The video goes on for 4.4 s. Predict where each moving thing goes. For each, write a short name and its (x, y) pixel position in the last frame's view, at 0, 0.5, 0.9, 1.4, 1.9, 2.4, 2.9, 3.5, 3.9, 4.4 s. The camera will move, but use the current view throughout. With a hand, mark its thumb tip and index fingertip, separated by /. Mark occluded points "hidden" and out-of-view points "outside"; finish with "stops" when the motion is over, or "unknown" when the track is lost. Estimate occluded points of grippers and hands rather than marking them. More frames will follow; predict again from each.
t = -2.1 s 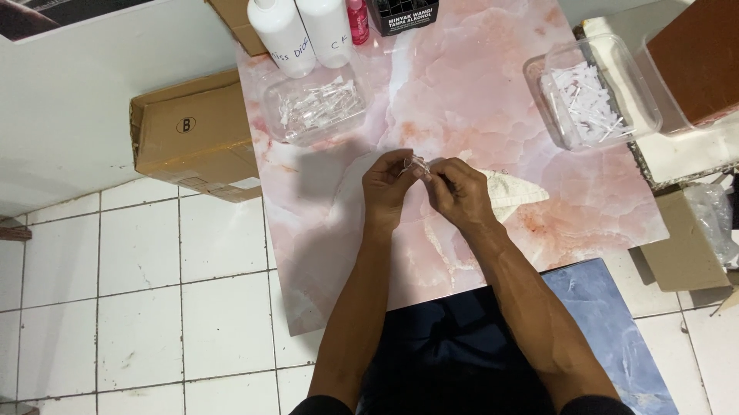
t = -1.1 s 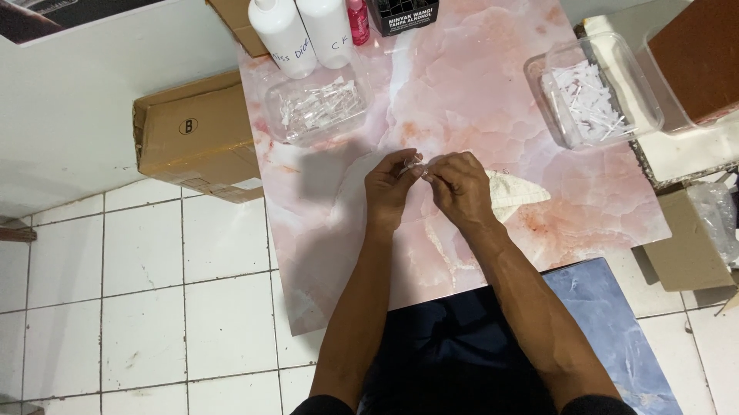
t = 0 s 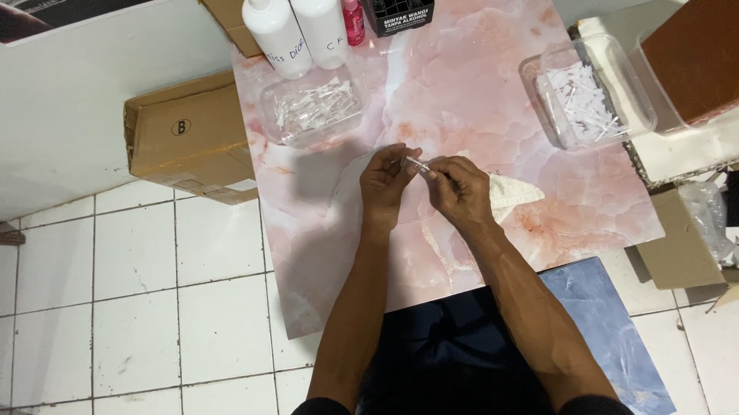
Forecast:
thin white stick: (419, 164) (424, 171) (428, 164) (428, 172) (434, 164) (434, 162) (428, 167) (434, 164) (435, 160) (437, 158)
left hand: (416, 165)/(403, 146) (414, 163)/(405, 145) (417, 165)/(413, 148) (414, 161)/(420, 162) (421, 169)/(415, 153) (432, 174)/(417, 143) (411, 159)/(415, 156) (417, 167)/(415, 154) (397, 158)/(411, 151) (419, 165)/(414, 151)
right hand: (428, 170)/(424, 171) (429, 167)/(424, 171) (438, 164)/(434, 166) (429, 169)/(429, 171) (445, 161)/(441, 164) (442, 159)/(439, 162) (436, 163)/(434, 164) (443, 159)/(437, 162) (445, 158)/(441, 158) (447, 159)/(443, 154)

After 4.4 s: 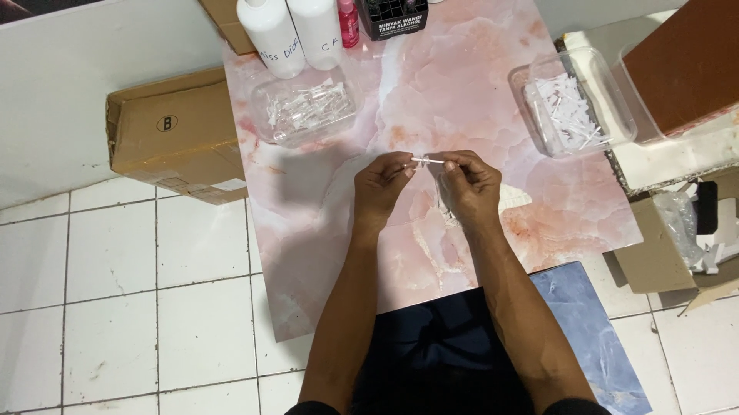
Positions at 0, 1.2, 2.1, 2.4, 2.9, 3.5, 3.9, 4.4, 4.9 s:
small clear plastic spray pump: (415, 163) (407, 169) (397, 162) (413, 165) (424, 169) (407, 167) (397, 164) (403, 165) (407, 166)
thin white stick: (431, 160) (416, 172) (425, 164) (460, 155) (460, 158) (414, 166) stops
left hand: (412, 167)/(407, 153) (404, 166)/(402, 155) (389, 156)/(392, 160) (412, 167)/(407, 158) (419, 171)/(417, 159) (410, 166)/(405, 147) (414, 167)/(403, 151) (404, 167)/(406, 147) (413, 165)/(406, 165)
right hand: (440, 162)/(437, 157) (419, 172)/(416, 174) (431, 165)/(426, 166) (446, 166)/(480, 134) (443, 163)/(463, 148) (414, 177)/(413, 178) (418, 178)/(415, 180) (419, 175)/(415, 176) (424, 174)/(420, 173)

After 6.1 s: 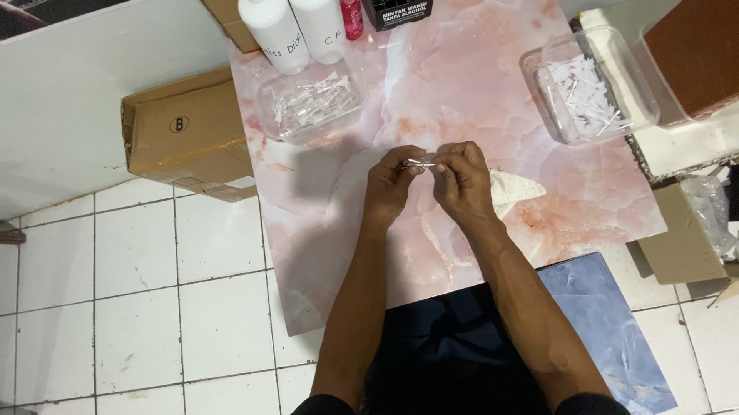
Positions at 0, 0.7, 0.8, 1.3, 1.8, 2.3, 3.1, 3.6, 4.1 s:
thin white stick: (424, 165) (430, 164) (433, 164) (434, 154) (456, 139) (478, 125) stops
off-white wiping cloth: (512, 188) (512, 188) (512, 188) (512, 188) (512, 188) (468, 178) (412, 165) stops
left hand: (418, 164)/(421, 150) (430, 172)/(424, 159) (433, 173)/(427, 160) (423, 165)/(413, 147) (425, 164)/(419, 149) (433, 169)/(424, 152) (415, 163)/(402, 141) (416, 164)/(391, 140) (408, 164)/(409, 154)
right hand: (437, 161)/(430, 164) (442, 160)/(439, 161) (442, 158)/(439, 159) (445, 152)/(440, 154) (481, 130)/(490, 108) (471, 181)/(472, 178) (424, 166)/(411, 142) (424, 169)/(419, 158) (420, 181)/(413, 165)

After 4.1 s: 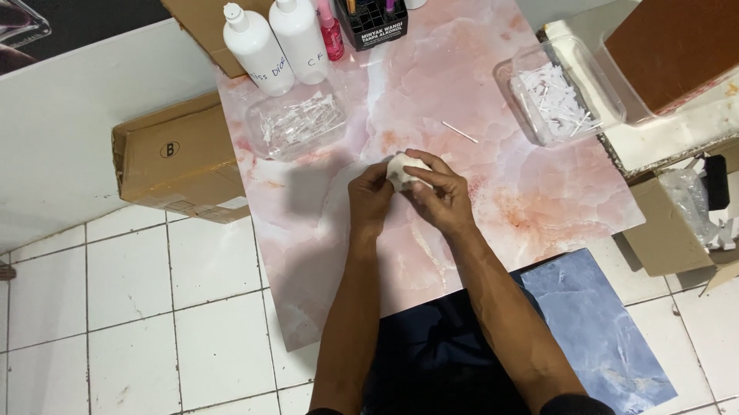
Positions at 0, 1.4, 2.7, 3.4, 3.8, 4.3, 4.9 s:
off-white wiping cloth: (403, 172) (420, 182) (464, 155) (464, 155) (464, 155) (464, 155) (452, 158)
right hand: (408, 187)/(400, 172) (432, 158)/(419, 172) (406, 183)/(403, 163) (409, 177)/(412, 165) (408, 178)/(414, 159) (425, 167)/(428, 154) (456, 163)/(452, 158)

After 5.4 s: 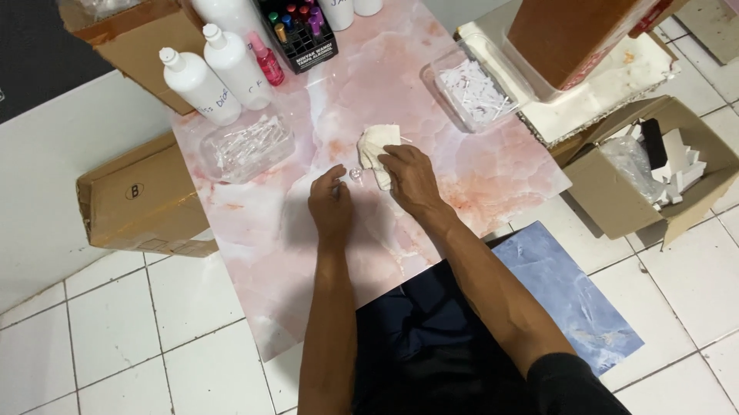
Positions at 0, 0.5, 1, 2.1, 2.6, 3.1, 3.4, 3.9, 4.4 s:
tiny thin translucent tube: hidden hidden hidden (458, 77) (390, 102) (356, 132) (355, 151) (351, 159) (351, 164)
left hand: (341, 186)/(344, 170) (376, 149)/(375, 145) (473, 103)/(470, 93) (458, 85)/(458, 71) (391, 106)/(390, 97) (359, 137)/(352, 118) (332, 158)/(332, 152) (367, 180)/(344, 164) (366, 179)/(350, 168)
right hand: (385, 163)/(376, 158) (426, 150)/(422, 145) (474, 100)/(472, 85) (454, 84)/(459, 66) (389, 107)/(388, 98) (360, 129)/(361, 113) (360, 145)/(361, 139) (355, 154)/(356, 152) (353, 158)/(353, 157)

